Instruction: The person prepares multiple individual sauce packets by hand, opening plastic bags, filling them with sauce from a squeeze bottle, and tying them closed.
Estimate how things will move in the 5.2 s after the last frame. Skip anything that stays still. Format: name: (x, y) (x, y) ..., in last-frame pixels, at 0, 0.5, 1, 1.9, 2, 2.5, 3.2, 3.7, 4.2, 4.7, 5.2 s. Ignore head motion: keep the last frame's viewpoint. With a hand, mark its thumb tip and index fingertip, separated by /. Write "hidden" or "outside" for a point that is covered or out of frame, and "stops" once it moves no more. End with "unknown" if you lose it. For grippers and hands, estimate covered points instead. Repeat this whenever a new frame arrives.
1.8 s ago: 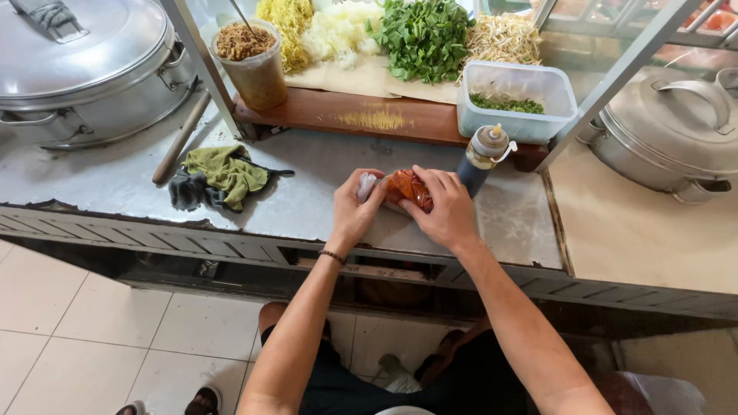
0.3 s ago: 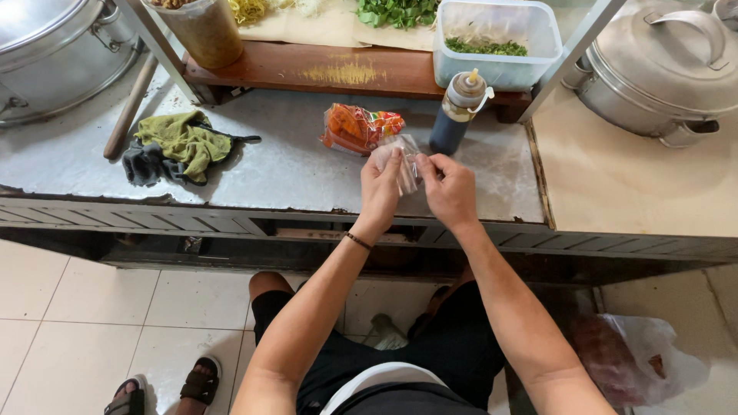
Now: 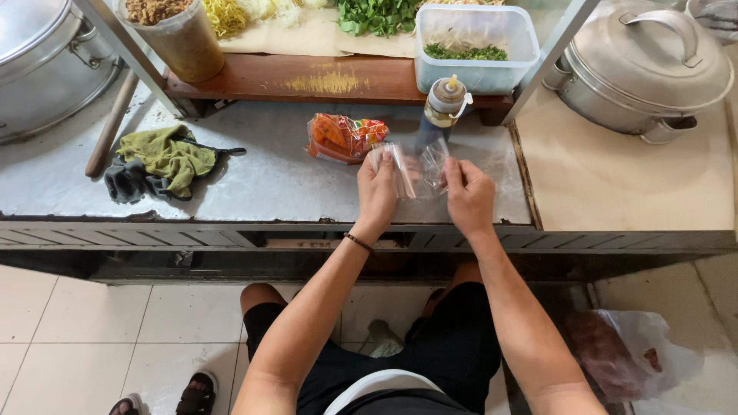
stack of clear plastic bags: (394, 168) (420, 162) (391, 167) stops
small clear plastic bag: (435, 165) (487, 154) (405, 189) (362, 219) (367, 221) (359, 198) (375, 192) (385, 186) (384, 170) (383, 177) (387, 175)
left hand: (390, 150)/(399, 154) (426, 172)/(422, 143) (390, 164)/(399, 163) (337, 196)/(353, 189) (335, 196)/(349, 191) (316, 196)/(296, 170) (370, 155)/(376, 173) (396, 175)/(388, 172) (380, 173)/(371, 161) (373, 186)/(370, 177) (383, 190)/(379, 181)
right hand: (445, 161)/(441, 174) (502, 158)/(490, 168) (435, 175)/(395, 192) (401, 207)/(381, 189) (386, 233)/(373, 206) (396, 191)/(397, 189) (383, 170)/(390, 173) (394, 173)/(395, 171) (396, 160)/(397, 159) (396, 175)/(401, 164) (401, 179)/(409, 161)

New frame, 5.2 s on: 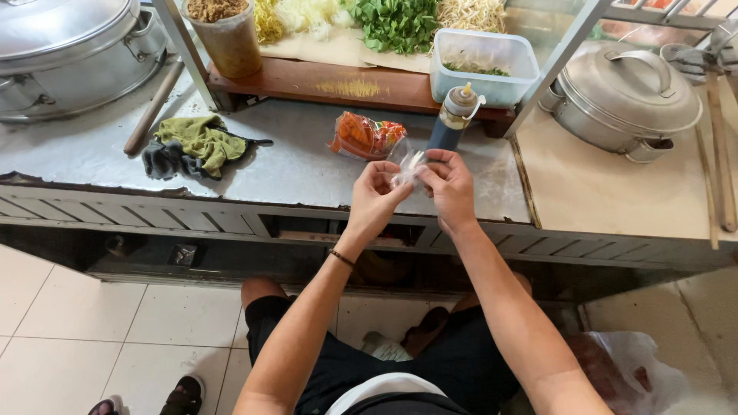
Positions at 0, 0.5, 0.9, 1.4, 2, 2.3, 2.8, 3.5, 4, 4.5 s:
orange sauce pouch: (366, 136) (366, 136) (366, 136) (366, 136) (366, 136) (366, 136) (366, 136) (366, 136) (366, 136) (348, 145)
stack of clear plastic bags: (411, 158) (411, 158) (411, 158) (411, 158) (460, 177) (480, 170) stops
small clear plastic bag: (407, 171) (407, 182) (398, 181) (388, 184) (399, 183) (402, 178) (413, 179) (410, 174) (380, 179) (334, 186)
left hand: (404, 183)/(400, 175) (396, 188)/(395, 180) (390, 186)/(389, 181) (378, 180)/(378, 177) (390, 170)/(389, 169) (403, 170)/(402, 167) (409, 177)/(407, 171) (411, 177)/(406, 174) (372, 169)/(369, 170) (325, 176)/(324, 178)
right hand: (419, 176)/(426, 160) (426, 179)/(435, 164) (414, 184)/(404, 186) (400, 182)/(392, 172) (470, 179)/(459, 173) (421, 178)/(424, 161) (421, 179)/(430, 170) (418, 184)/(414, 177) (411, 142)/(429, 154) (345, 181)/(344, 136)

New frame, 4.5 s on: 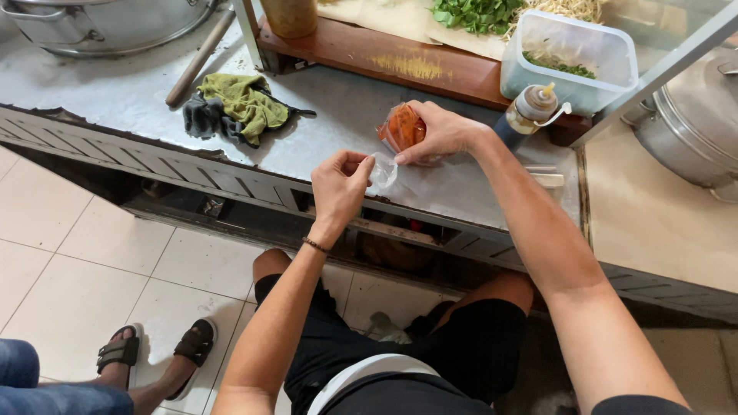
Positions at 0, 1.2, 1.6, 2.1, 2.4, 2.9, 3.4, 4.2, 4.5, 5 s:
orange sauce pouch: (404, 127) (420, 128) (420, 125) (417, 128) (409, 112) (397, 112) stops
squeeze bottle of dark sauce: (524, 115) (524, 115) (524, 115) (524, 115) (524, 115) (524, 115) (512, 122) (519, 142) (517, 147) (525, 119)
small clear plastic bag: (382, 171) (394, 173) (393, 171) (392, 167) (392, 163) (391, 162) (406, 169) (446, 179) stops
left hand: (374, 159)/(373, 160) (390, 148)/(391, 159) (388, 150)/(391, 159) (384, 151)/(389, 162) (385, 152)/(389, 154) (383, 153)/(385, 155) (401, 162)/(402, 165) (441, 163)/(441, 166) (436, 162)/(436, 167) (431, 164)/(436, 169)
right hand: (394, 167)/(399, 114) (417, 125)/(424, 121) (411, 127)/(426, 120) (432, 132)/(423, 124) (410, 129)/(411, 99) (433, 138)/(455, 139) (486, 124)/(536, 96) (501, 142)/(474, 135) (510, 155)/(484, 131) (480, 125)/(504, 95)

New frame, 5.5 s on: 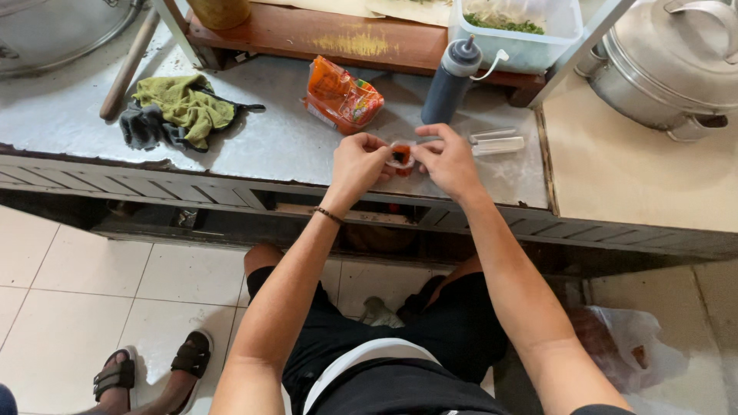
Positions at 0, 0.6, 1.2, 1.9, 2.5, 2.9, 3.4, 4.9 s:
small clear plastic bag: (400, 157) (401, 149) (404, 142) (416, 112) (423, 150) (433, 180) (426, 140) (424, 141)
left hand: (391, 153)/(391, 151) (395, 137)/(394, 130) (405, 116)/(396, 114) (422, 144)/(407, 85) (433, 135)/(429, 161) (437, 122)/(446, 157) (417, 120)/(430, 144) (421, 121)/(434, 129)
right hand: (418, 148)/(423, 136) (415, 128)/(422, 105) (429, 106)/(436, 82) (415, 88)/(419, 66) (420, 104)/(420, 107) (434, 84)/(450, 109) (462, 149)/(457, 140) (429, 159)/(461, 133)

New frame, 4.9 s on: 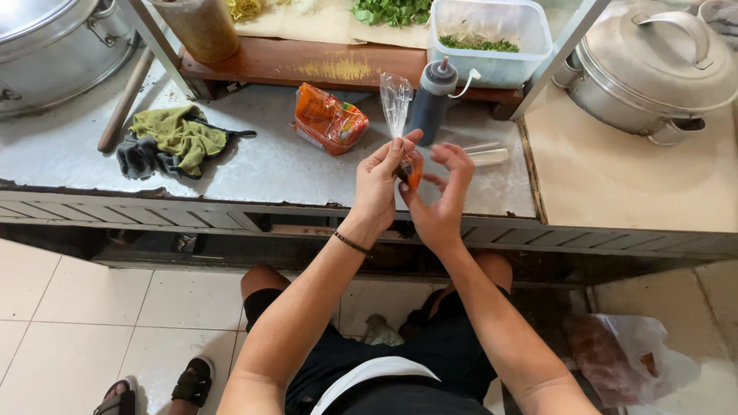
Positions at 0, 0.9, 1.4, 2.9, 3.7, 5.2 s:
orange sauce pouch: (330, 119) (330, 119) (330, 119) (330, 119) (330, 119) (313, 117)
small clear plastic bag: (406, 156) (404, 151) (402, 159) (403, 164) (403, 168) (252, 131)
left hand: (402, 137)/(415, 144) (405, 143)/(406, 159) (395, 154)/(391, 158) (404, 153)/(403, 152) (403, 155)/(400, 152) (247, 125)/(229, 116)
right hand: (412, 172)/(441, 146) (421, 157)/(417, 142) (438, 167)/(439, 171) (410, 155)/(408, 147) (407, 141)/(406, 148) (338, 126)/(346, 104)

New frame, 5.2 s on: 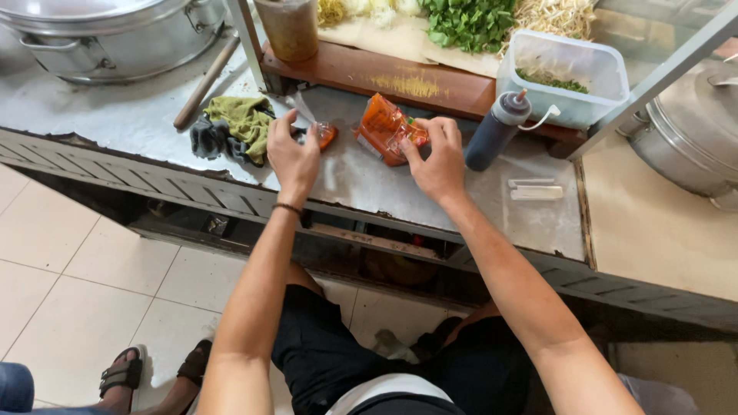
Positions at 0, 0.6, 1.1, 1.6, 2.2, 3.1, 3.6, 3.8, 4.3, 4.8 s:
orange sauce pouch: (390, 130) (436, 146) (447, 151) stops
stack of clear plastic bags: (535, 189) (535, 189) (540, 191) (549, 191) (568, 184) stops
small clear plastic bag: hidden hidden hidden (617, 162) (525, 195) (482, 190) (484, 229) (486, 248) (459, 236) (439, 193)
left hand: (318, 127)/(304, 116) (426, 173)/(421, 149) (509, 227)/(524, 205) (520, 190)/(521, 184) (529, 183)/(522, 172) (445, 166)/(450, 170) (454, 181)/(456, 189) (471, 205)/(470, 211) (459, 197)/(456, 190) (437, 184)/(436, 184)
right hand: (406, 142)/(418, 122) (447, 168)/(452, 163) (534, 193)/(541, 190) (643, 152)/(643, 155) (547, 174)/(545, 170) (528, 196)/(532, 187) (506, 199)/(535, 167) (472, 199)/(478, 183) (471, 198)/(477, 194) (448, 192)/(451, 187)

